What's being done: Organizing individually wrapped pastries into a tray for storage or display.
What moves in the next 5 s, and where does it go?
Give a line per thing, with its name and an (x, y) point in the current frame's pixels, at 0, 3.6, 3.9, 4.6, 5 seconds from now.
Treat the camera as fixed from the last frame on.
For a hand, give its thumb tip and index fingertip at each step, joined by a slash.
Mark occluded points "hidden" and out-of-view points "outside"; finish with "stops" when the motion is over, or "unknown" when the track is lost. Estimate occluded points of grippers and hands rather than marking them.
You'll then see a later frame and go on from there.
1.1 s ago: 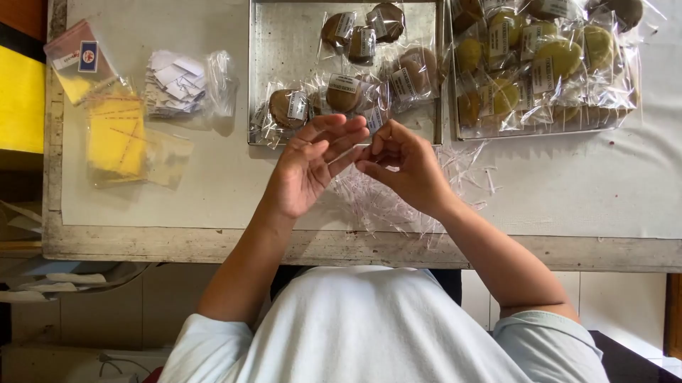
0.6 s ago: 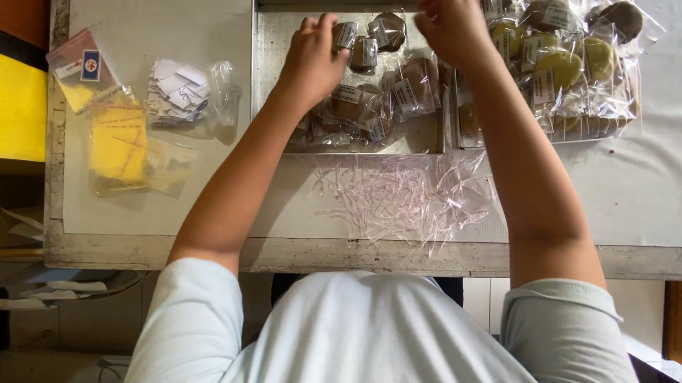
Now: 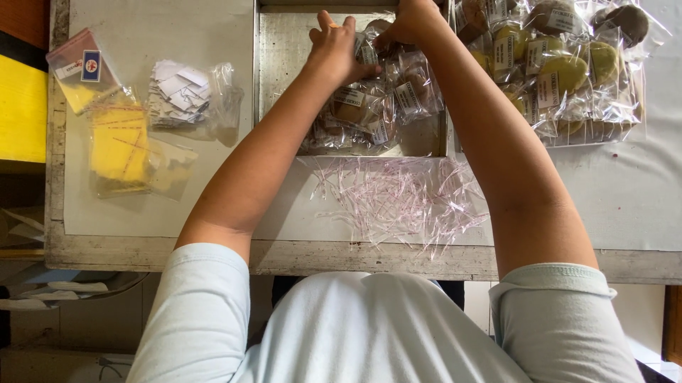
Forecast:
left hand: (383, 73)/(347, 23) (435, 7)/(435, 5) (417, 14)/outside (397, 95)/(446, 64) (395, 100)/(422, 68)

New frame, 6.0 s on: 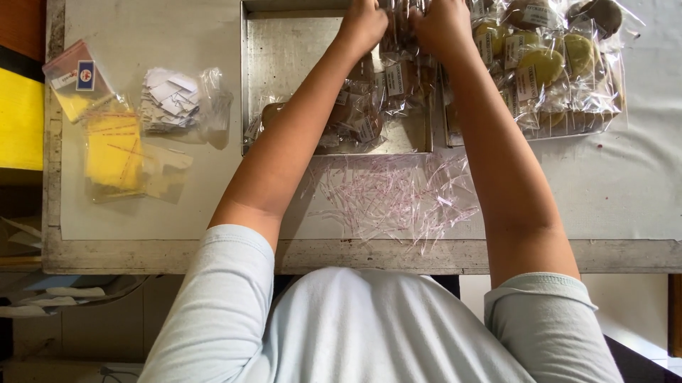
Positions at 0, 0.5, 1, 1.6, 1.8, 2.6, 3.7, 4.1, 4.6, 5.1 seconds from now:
wrapped brown pastry: (392, 30) (404, 28) (407, 28) (399, 30) (400, 25) hidden hidden hidden hidden hidden
wrapped brown pastry: (401, 79) (401, 79) (401, 79) (401, 79) (401, 79) (396, 50) (401, 23) (403, 25) hidden hidden
wrapped brown pastry: hidden hidden hidden hidden hidden hidden (415, 78) (431, 59) (364, 32) (387, 22)
left hand: (382, 8)/(376, 21) (408, 10)/(399, 11) (399, 12)/(390, 23) (391, 23)/(400, 28) (381, 33)/(392, 19) (379, 32)/(376, 34) (394, 11)/(383, 27) (403, 19)/(385, 29) outside/(360, 8) (382, 5)/outside
right hand: (414, 13)/(426, 8) (416, 10)/(434, 23) (429, 3)/(436, 3) (408, 14)/(414, 29) (404, 48)/(430, 42) (398, 53)/(412, 57) (410, 89)/(445, 33) (429, 72)/(439, 33) (379, 15)/(387, 9) (372, 84)/(413, 57)

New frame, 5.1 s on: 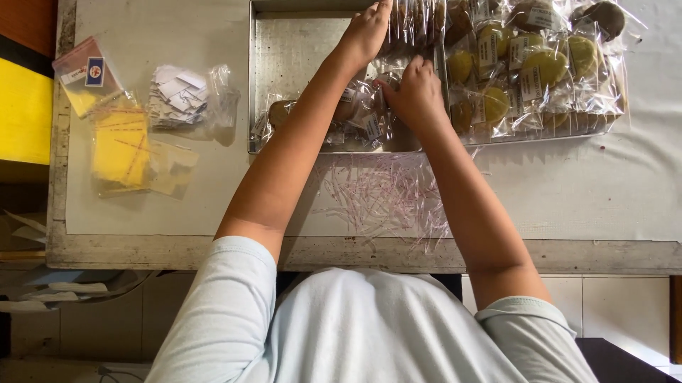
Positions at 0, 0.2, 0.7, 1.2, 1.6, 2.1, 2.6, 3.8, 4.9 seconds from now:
wrapped brown pastry: (389, 85) (390, 85) (415, 72) (350, 42) (380, 26) (378, 21) (367, 24) hidden hidden
wrapped brown pastry: (372, 126) (372, 126) (372, 126) (372, 126) (372, 126) (385, 123) (404, 76) (363, 25) (377, 23)
wrapped brown pastry: hidden hidden (372, 101) (372, 101) (372, 101) (372, 101) (372, 101) (372, 101) (402, 92)
left hand: (390, 7)/outside (388, 4)/outside (355, 12)/(358, 17) (344, 16)/(359, 20) (373, 24)/(374, 22) (370, 20)/outside (389, 65)/(391, 57) (349, 7)/(344, 5) (365, 8)/(358, 8)
right hand: (379, 84)/(419, 58) (379, 87)/(416, 62) (401, 82)/(428, 51) (348, 13)/(375, 1) (394, 20)/(395, 18) (373, 135)/(392, 99) (400, 74)/(411, 43) unknown

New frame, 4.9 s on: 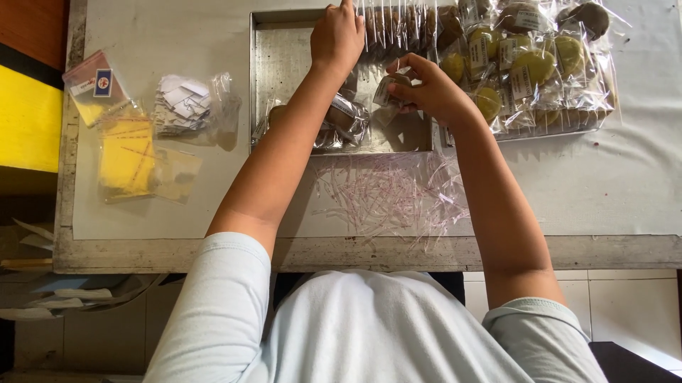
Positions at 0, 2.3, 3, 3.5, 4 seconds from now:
wrapped brown pastry: (393, 90) (350, 24) hidden hidden hidden
wrapped brown pastry: (343, 113) (343, 113) (343, 113) (343, 113) (351, 82)
left hand: (357, 15)/(351, 15) (341, 11)/(326, 0) (347, 37)/(323, 10) (336, 30)/(318, 8) (344, 115)/(359, 55)
right hand: (389, 87)/(390, 74) (354, 2)/outside unknown

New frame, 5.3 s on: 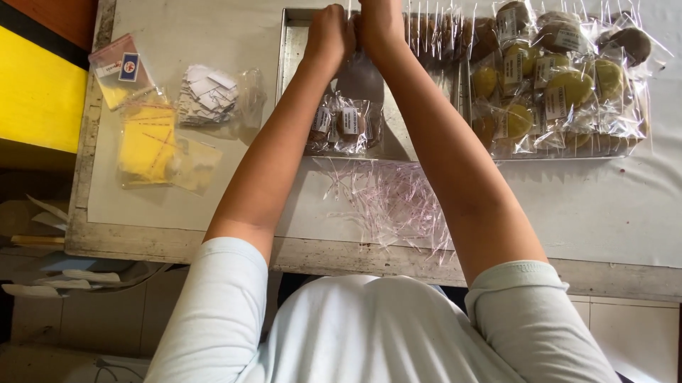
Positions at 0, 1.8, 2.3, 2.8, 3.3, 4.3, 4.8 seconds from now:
wrapped brown pastry: (350, 122) (328, 38) (330, 37) (339, 34) (343, 34) hidden hidden
wrapped brown pastry: (320, 121) (320, 121) (320, 121) (320, 121) (320, 121) (302, 53) (323, 35)
left hand: (354, 18)/(345, 34) (317, 12)/(330, 20) (327, 19)/(317, 15) (340, 21)/(345, 15) (333, 26)/(317, 9) (288, 57)/(297, 37) (297, 37)/(319, 19)

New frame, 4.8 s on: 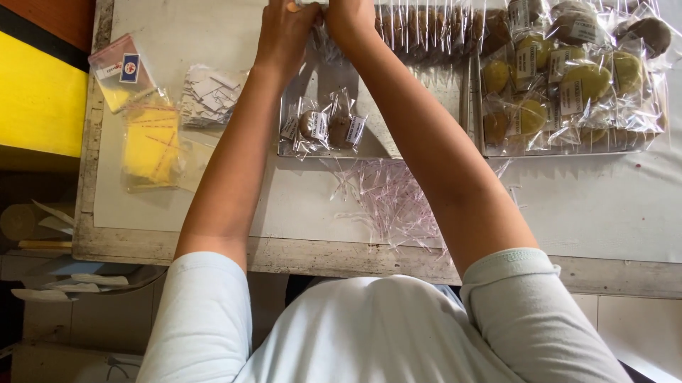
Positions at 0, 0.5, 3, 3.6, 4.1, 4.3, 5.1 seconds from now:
wrapped brown pastry: (345, 130) (345, 130) (345, 130) (329, 122) (336, 52) hidden hidden
wrapped brown pastry: (312, 126) (312, 126) (312, 126) (304, 126) (305, 119) (288, 111) (285, 106)
left hand: (293, 32)/(314, 12) (305, 36)/(322, 26) (296, 26)/(298, 17) (313, 138)/(287, 118) (317, 123)/(300, 116) (303, 112)/(286, 101) (283, 110)/(279, 102)

